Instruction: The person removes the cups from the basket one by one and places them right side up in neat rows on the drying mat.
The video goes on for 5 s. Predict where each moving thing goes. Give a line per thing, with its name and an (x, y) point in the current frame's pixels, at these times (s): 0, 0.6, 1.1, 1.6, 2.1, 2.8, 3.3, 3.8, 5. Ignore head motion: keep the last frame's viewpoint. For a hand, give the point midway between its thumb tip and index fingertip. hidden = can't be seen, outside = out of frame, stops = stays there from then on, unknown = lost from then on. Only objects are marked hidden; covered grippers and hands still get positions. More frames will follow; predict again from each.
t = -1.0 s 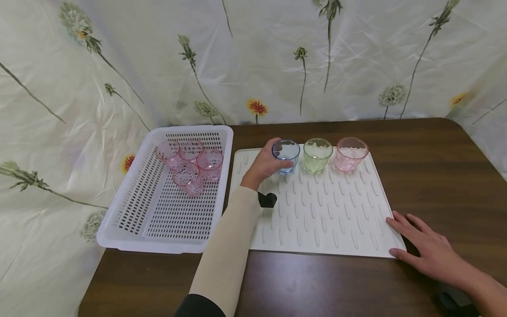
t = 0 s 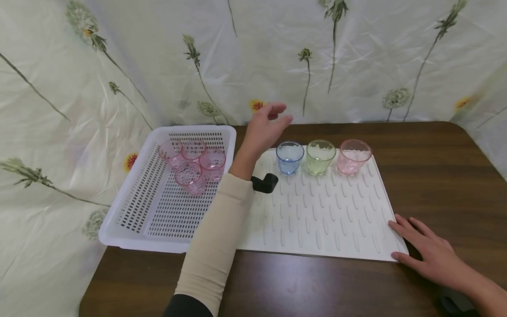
pink translucent cup: (190, 178) (190, 178) (190, 178) (190, 178) (190, 178) (190, 177) (190, 178) (183, 171) (234, 133)
left hand: (297, 114) (242, 114) (203, 139) (191, 148) (190, 161) (204, 175) (205, 176) (197, 168) (245, 127)

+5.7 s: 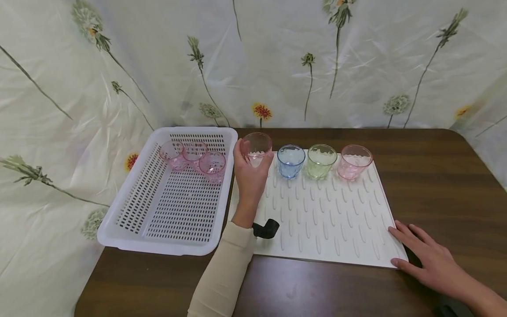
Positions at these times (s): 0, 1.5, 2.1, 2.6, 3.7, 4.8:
pink translucent cup: (257, 150) (261, 156) stops
left hand: (266, 145) (270, 150) (270, 154) (270, 155) (279, 135) (202, 123)

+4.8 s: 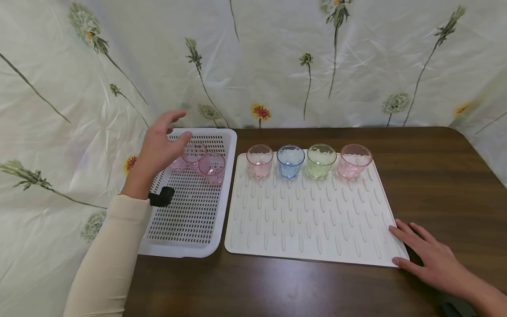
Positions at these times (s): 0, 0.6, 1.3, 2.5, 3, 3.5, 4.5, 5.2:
pink translucent cup: (177, 163) (177, 163) (172, 156) (173, 157) (166, 148) (159, 133) (181, 128) (252, 122)
left hand: (201, 125) (181, 140) (183, 151) (187, 153) (179, 142) (171, 126) (196, 122) (266, 118)

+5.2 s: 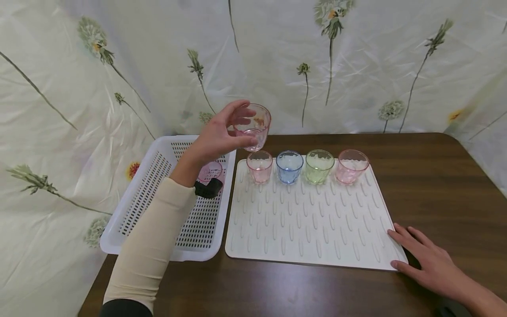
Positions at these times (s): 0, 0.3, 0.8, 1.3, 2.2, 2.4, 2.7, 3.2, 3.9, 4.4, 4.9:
pink translucent cup: (251, 127) (282, 131) (323, 146) (350, 165) (343, 193) (343, 195) stops
left hand: (265, 123) (293, 128) (334, 141) (358, 162) (353, 189) (352, 191) (353, 192) (352, 194) (352, 189) (362, 148) (310, 129)

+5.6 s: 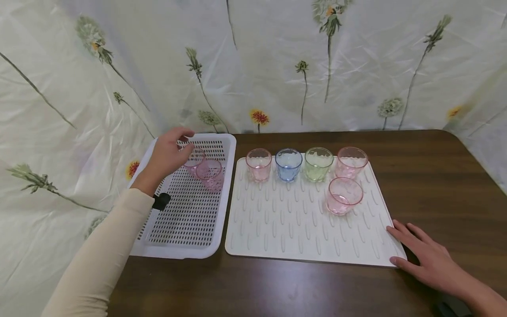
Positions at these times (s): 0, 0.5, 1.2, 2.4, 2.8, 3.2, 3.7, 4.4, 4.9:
pink translucent cup: (195, 161) (195, 161) (193, 161) (181, 163) (180, 163) (174, 157) (169, 144) (173, 137) (204, 122)
left hand: (206, 140) (192, 153) (205, 163) (193, 160) (193, 159) (187, 153) (179, 140) (185, 131) (217, 118)

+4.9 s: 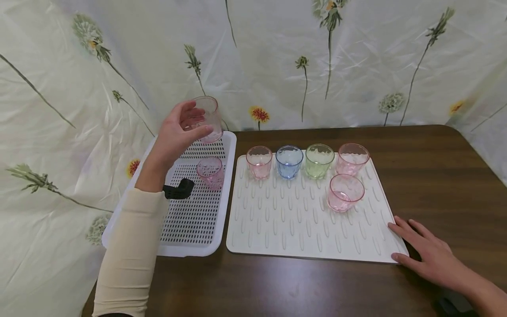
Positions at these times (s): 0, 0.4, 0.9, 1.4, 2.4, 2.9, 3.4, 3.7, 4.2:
pink translucent cup: (203, 120) (242, 120) (286, 132) (302, 174) (306, 191) (306, 195) stops
left hand: (216, 116) (252, 118) (295, 133) (313, 172) (316, 190) (317, 193) (317, 193) (316, 190) (296, 168)

